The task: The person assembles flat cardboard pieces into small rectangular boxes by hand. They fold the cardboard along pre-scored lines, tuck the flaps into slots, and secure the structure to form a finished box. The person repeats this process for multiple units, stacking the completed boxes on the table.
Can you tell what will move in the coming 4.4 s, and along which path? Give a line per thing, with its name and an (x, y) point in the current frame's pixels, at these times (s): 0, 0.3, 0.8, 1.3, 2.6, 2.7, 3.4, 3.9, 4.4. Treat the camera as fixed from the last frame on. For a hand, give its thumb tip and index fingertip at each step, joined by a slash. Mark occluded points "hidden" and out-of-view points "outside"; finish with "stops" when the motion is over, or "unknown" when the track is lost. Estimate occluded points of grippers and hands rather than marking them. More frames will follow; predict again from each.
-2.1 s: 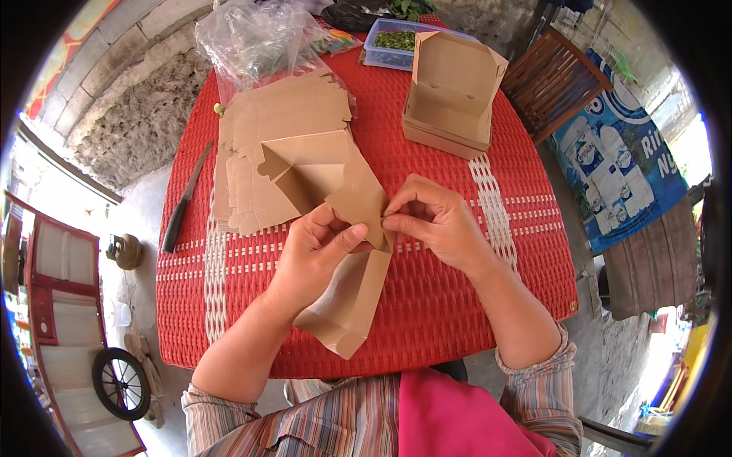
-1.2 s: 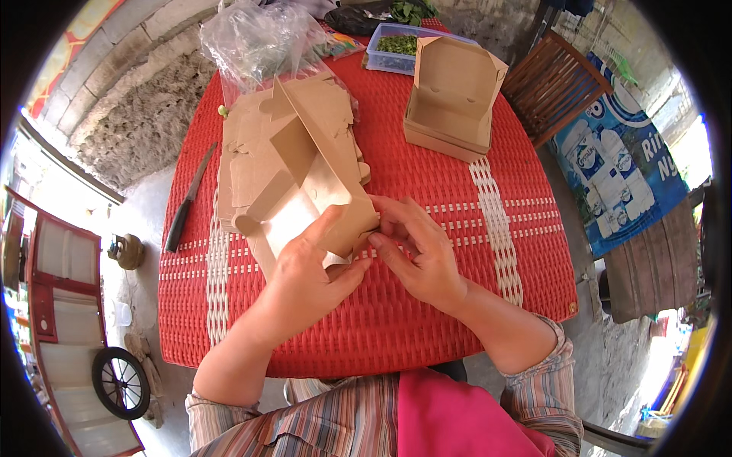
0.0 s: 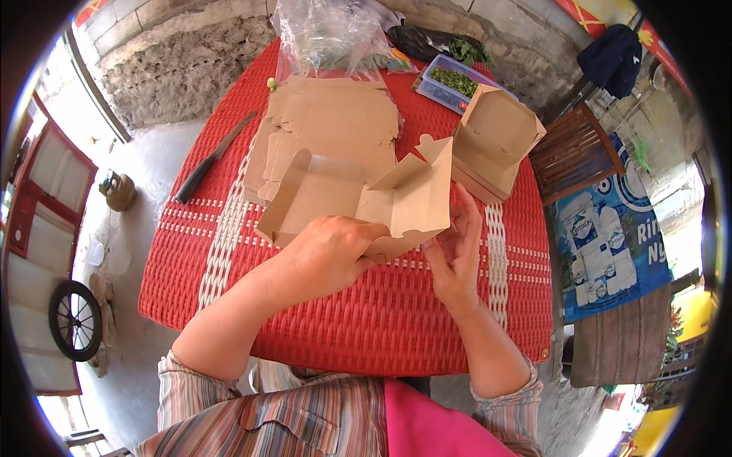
brown cardboard box with hinged lid: (364, 203) (365, 204) (370, 206) (375, 220) (363, 221) (363, 221) (379, 219) (389, 228) (384, 227)
left hand: (374, 265)/(373, 244) (370, 265)/(382, 252) (382, 257)/(376, 238) (399, 281)/(384, 257) (397, 270)/(399, 235) (397, 270)/(398, 234) (401, 272)/(417, 243) (396, 234)/(411, 226) (409, 252)/(402, 217)
right hand: (421, 237)/(456, 184) (434, 245)/(464, 206) (436, 236)/(444, 228) (443, 247)/(468, 232) (435, 251)/(425, 239) (433, 254)/(421, 238) (497, 225)/(481, 175) (477, 227)/(427, 182) (440, 240)/(433, 190)

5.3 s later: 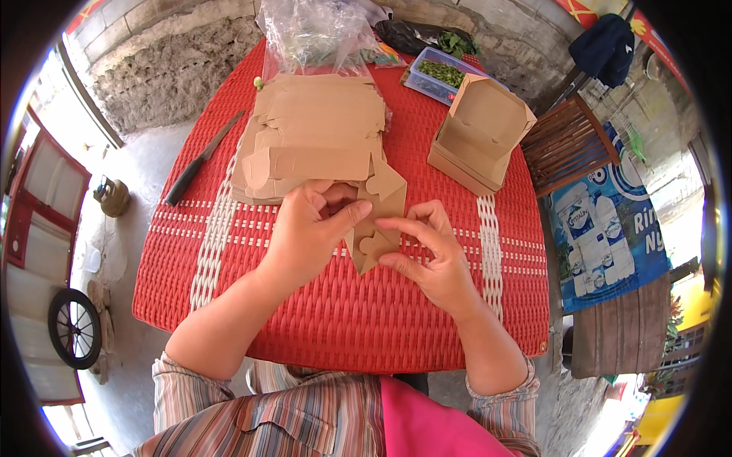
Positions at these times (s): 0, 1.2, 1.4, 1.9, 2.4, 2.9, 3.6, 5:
brown cardboard box with hinged lid: (357, 197) (357, 192) (357, 192) (361, 193) (361, 195) (360, 188) (370, 188) (377, 204)
left hand: (367, 205)/(367, 190) (378, 213)/(382, 217) (382, 219)/(384, 221) (384, 218)/(389, 220) (388, 228)/(385, 227) (375, 207)/(376, 201) (400, 254)/(394, 205) (391, 228)/(401, 222)
right hand: (377, 267)/(378, 223) (397, 245)/(399, 238) (396, 242)/(400, 233) (401, 239)/(415, 242) (402, 236)/(415, 239) (404, 231)/(412, 233) (414, 227)/(431, 201) (428, 235)/(426, 215)

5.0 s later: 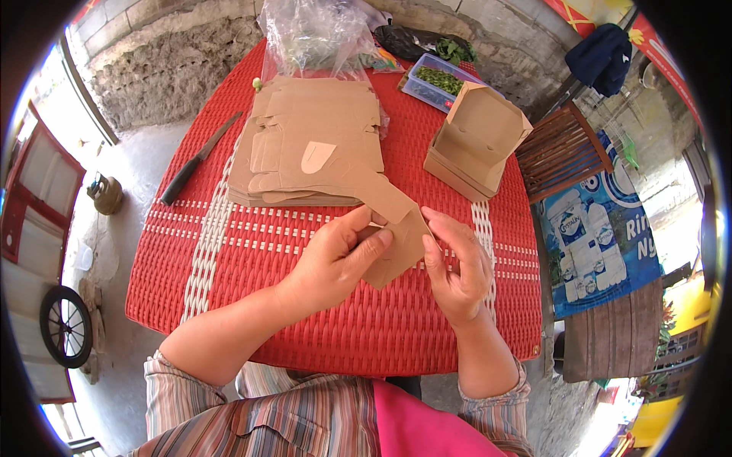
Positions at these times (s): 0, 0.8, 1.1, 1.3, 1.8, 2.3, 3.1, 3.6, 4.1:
brown cardboard box with hinged lid: (375, 208) (377, 204) (370, 211) (361, 182) (370, 179) (362, 182) (350, 241) (349, 241) (329, 227)
left hand: (389, 232)/(398, 227) (382, 227)/(387, 219) (388, 241)/(392, 225) (381, 248)/(390, 234) (366, 252)/(376, 232) (327, 210)/(331, 214) (353, 235)/(349, 226) (358, 236)/(358, 224) (341, 232)/(342, 223)
right hand: (425, 239)/(424, 219) (419, 241)/(413, 224) (405, 242)/(404, 193) (395, 254)/(409, 192) (383, 246)/(402, 188) (373, 256)/(387, 210) (395, 243)/(394, 236) (388, 244)/(390, 238) (385, 245)/(386, 235)

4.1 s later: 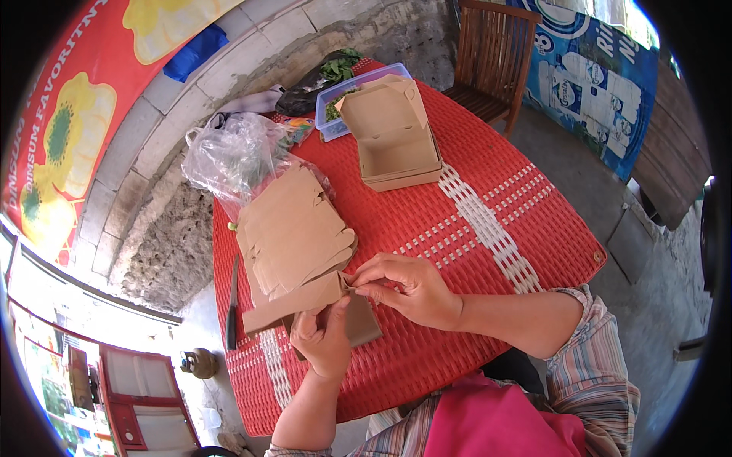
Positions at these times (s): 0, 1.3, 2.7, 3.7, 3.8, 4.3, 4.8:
brown cardboard box with hinged lid: (318, 306) (319, 307) (367, 256) (393, 270) (390, 270) (295, 205) (366, 198)
left hand: (337, 300)/(331, 294) (350, 299)/(340, 287) (360, 297)/(370, 282) (326, 288)/(333, 271) (318, 286)/(320, 271) (288, 270)/(284, 266) (374, 285)/(370, 261)
right hand: (362, 293)/(357, 284) (365, 301)/(359, 289) (402, 222)/(395, 192) (400, 201)/(381, 190) (410, 178)/(388, 188) (379, 240)/(384, 246) (383, 223)/(383, 229)

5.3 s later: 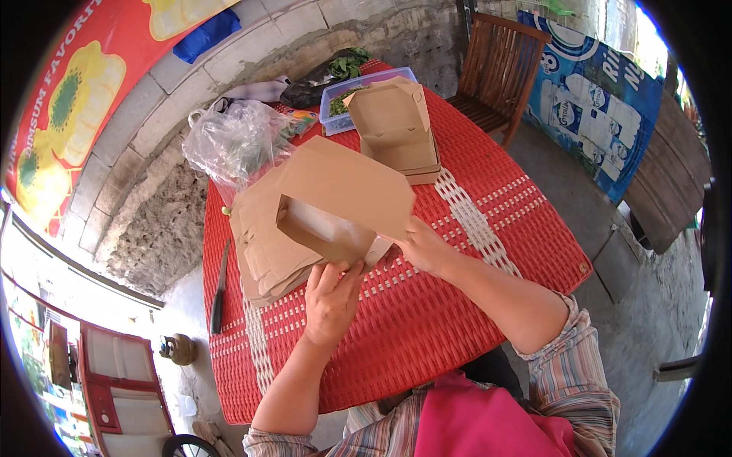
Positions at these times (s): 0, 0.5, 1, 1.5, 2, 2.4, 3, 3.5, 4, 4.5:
brown cardboard box with hinged lid: (343, 206) (304, 285) (298, 280) (298, 278) (301, 291) (305, 295) (294, 288) (296, 296) (300, 290) (327, 288)
left hand: (357, 274)/(359, 262) (348, 274)/(345, 264) (350, 270)/(344, 266) (348, 271)/(344, 267) (347, 270)/(344, 269) (346, 276)/(343, 270) (350, 274)/(349, 268) (343, 278)/(345, 270) (353, 275)/(353, 270) (364, 273)/(360, 266)
right hand: (379, 224)/(374, 228) (365, 260)/(352, 243) (365, 256)/(365, 249) (366, 257)/(365, 253) (365, 264)/(361, 257) (367, 262)/(363, 258) (367, 269)/(361, 262) (366, 272)/(360, 264) (372, 268)/(367, 264) (384, 265)/(380, 263)

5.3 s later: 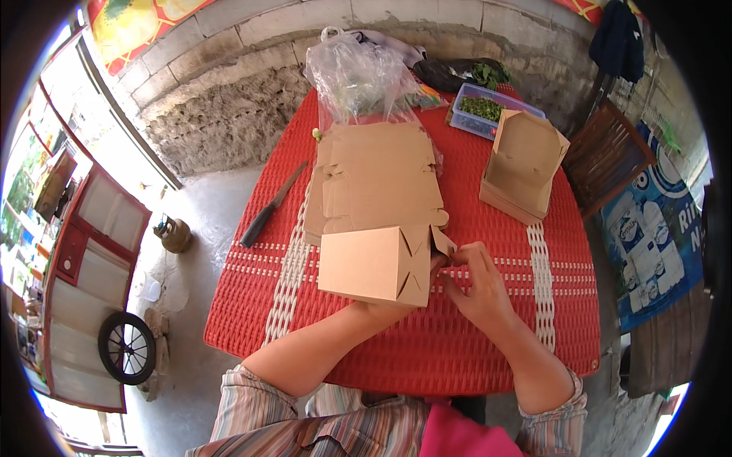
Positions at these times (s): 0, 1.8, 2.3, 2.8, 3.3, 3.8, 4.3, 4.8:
brown cardboard box with hinged lid: (380, 265) (469, 237) (466, 241) (459, 229) (444, 240) (442, 260) (441, 240) (435, 250)
left hand: (425, 267)/(440, 251) (430, 263)/(417, 200) (421, 257)/(414, 208) (427, 254)/(402, 201) (423, 262)/(419, 202) (383, 251)/(418, 243) (431, 274)/(429, 226) (435, 291)/(446, 254)
right hand: (454, 272)/(457, 260) (493, 233)/(499, 215) (494, 239)/(492, 235) (487, 242)/(491, 226) (496, 234)/(503, 232) (515, 219)/(499, 223) (481, 242)/(480, 221) (464, 258)/(464, 249)

